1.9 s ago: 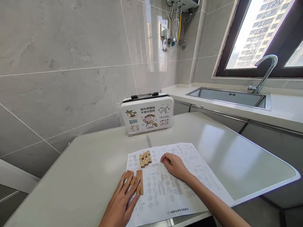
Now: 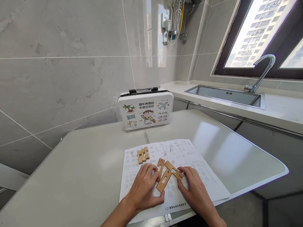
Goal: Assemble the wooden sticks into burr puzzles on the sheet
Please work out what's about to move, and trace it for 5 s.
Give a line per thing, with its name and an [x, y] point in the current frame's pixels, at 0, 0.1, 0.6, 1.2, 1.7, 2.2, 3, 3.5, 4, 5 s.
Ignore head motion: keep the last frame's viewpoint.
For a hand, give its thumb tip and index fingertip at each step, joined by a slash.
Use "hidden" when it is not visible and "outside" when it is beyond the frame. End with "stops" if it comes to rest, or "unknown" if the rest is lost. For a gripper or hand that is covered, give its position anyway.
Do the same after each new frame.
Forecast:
dark wooden slat with side notch: [174, 170] [175, 170] [175, 170] [177, 172] [169, 174] stops
dark wooden slat with oval slot: [164, 180] [165, 179] [166, 179] [163, 168] [156, 161] [160, 164] [160, 166] [161, 166] [162, 166] [170, 178]
left hand: [161, 190]/[160, 183] [159, 187]/[159, 181] [161, 185]/[161, 182] [159, 171]/[162, 172] [155, 165]/[158, 159] [159, 170]/[161, 163] [157, 175]/[161, 165] [157, 176]/[161, 165] [158, 176]/[162, 165] [164, 183]/[166, 180]
right hand: [180, 178]/[178, 170] [181, 177]/[179, 170] [181, 179]/[179, 170] [179, 176]/[179, 179] [176, 179]/[174, 185] [175, 179]/[174, 187] [175, 180]/[173, 187] [175, 180]/[173, 188] [175, 181]/[173, 188] [171, 183]/[171, 190]

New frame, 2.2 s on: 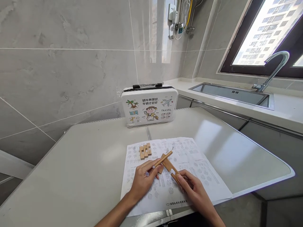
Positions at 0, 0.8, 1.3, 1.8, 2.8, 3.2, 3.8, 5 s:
dark wooden slat with oval slot: [162, 160] [162, 162] [163, 162] [164, 162] [172, 174] [172, 173] [167, 171] [172, 170]
left hand: [161, 166]/[163, 159] [159, 171]/[163, 161] [158, 172]/[163, 161] [160, 172]/[164, 161] [165, 179]/[168, 176] [165, 178]/[167, 175] [165, 175]/[164, 173] [166, 176]/[163, 169]
right hand: [177, 175]/[175, 183] [177, 176]/[174, 183] [177, 176]/[175, 184] [177, 177]/[174, 184] [173, 180]/[172, 185] [172, 179]/[173, 185] [172, 182]/[167, 176] [175, 179]/[171, 179]

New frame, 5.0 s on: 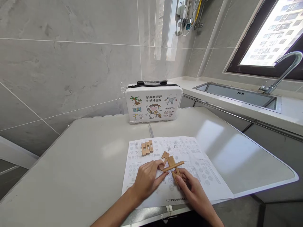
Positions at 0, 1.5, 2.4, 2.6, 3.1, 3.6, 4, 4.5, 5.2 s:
dark wooden slat with side notch: [174, 168] [182, 164] [175, 165] [173, 166] [170, 171] [168, 171] [169, 171] [169, 174] [170, 174]
dark wooden slat with oval slot: [173, 166] [183, 161] [175, 160] [174, 162] [165, 169] [163, 168] [164, 168] [165, 170] [166, 173]
dark wooden slat with notched slot: [163, 160] [165, 164] [168, 163] [168, 164] [170, 169] [169, 168] [170, 168] [172, 169] [174, 173]
left hand: [167, 173]/[165, 165] [161, 165]/[164, 165] [161, 163]/[164, 160] [161, 164]/[165, 161] [164, 166]/[165, 167] [160, 164]/[161, 167] [162, 165]/[163, 168] [163, 166]/[165, 171] [167, 171]/[165, 179]
right hand: [176, 176]/[172, 176] [184, 170]/[180, 169] [178, 168]/[177, 176] [178, 171]/[174, 177] [174, 176]/[171, 181] [171, 176]/[171, 186] [172, 176]/[169, 179] [172, 180]/[166, 178] [172, 180]/[174, 194]

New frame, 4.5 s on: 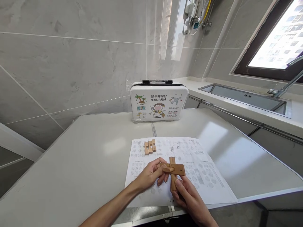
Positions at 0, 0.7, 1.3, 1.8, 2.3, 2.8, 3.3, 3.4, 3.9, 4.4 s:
dark wooden slat with side notch: [173, 173] [174, 174] [186, 152] [198, 142] stops
dark wooden slat with oval slot: [169, 170] [170, 172] [185, 151] [200, 141] stops
dark wooden slat with notched slot: [176, 169] [178, 172] [188, 151] [198, 142] stops
left hand: [167, 165]/[168, 171] [172, 171]/[168, 178] [169, 165]/[173, 168] [171, 168]/[173, 175] [171, 169]/[173, 176] [171, 169]/[173, 176] [169, 165]/[168, 171] [164, 160]/[164, 166] [151, 150]/[150, 141] [151, 153]/[148, 140]
right hand: [176, 180]/[169, 177] [175, 180]/[177, 193] [189, 158]/[189, 170] [199, 146]/[199, 152] [198, 146]/[196, 150] [196, 146]/[198, 151] [186, 151]/[185, 152] [176, 150]/[175, 150] [155, 155]/[154, 137] [157, 147]/[157, 136]

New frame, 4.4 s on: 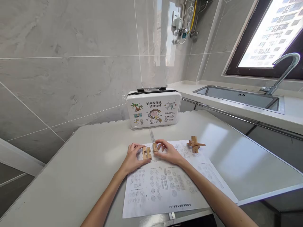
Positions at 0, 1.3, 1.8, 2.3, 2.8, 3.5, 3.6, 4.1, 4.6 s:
pair of pale notched wooden sticks: [147, 153] [154, 156] stops
left hand: [150, 160]/[146, 147] [160, 162]/[153, 149] [159, 160]/[152, 149] stops
right hand: [155, 154]/[155, 142] [159, 156]/[159, 150] stops

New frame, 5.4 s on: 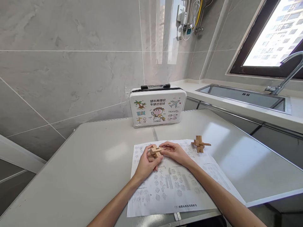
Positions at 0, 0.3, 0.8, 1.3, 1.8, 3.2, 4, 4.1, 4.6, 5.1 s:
pair of pale notched wooden sticks: [155, 152] [156, 152] [155, 151] [155, 151] [156, 152] [147, 147] [152, 149] [152, 149] [154, 151] [154, 151]
left hand: [162, 156]/[156, 147] [162, 156]/[156, 146] [161, 157]/[155, 144] [162, 158]/[156, 145] [163, 159]/[156, 145] [154, 150]/[147, 143] [159, 154]/[151, 143] [159, 154]/[152, 143] [162, 158]/[156, 145] [161, 157]/[156, 145]
right hand: [162, 152]/[160, 148] [161, 152]/[160, 147] [162, 151]/[160, 147] [161, 151]/[160, 147] [161, 150]/[160, 148] [162, 148]/[161, 141] [160, 150]/[159, 146] [161, 150]/[159, 146] [161, 150]/[158, 148] [161, 148]/[159, 151]

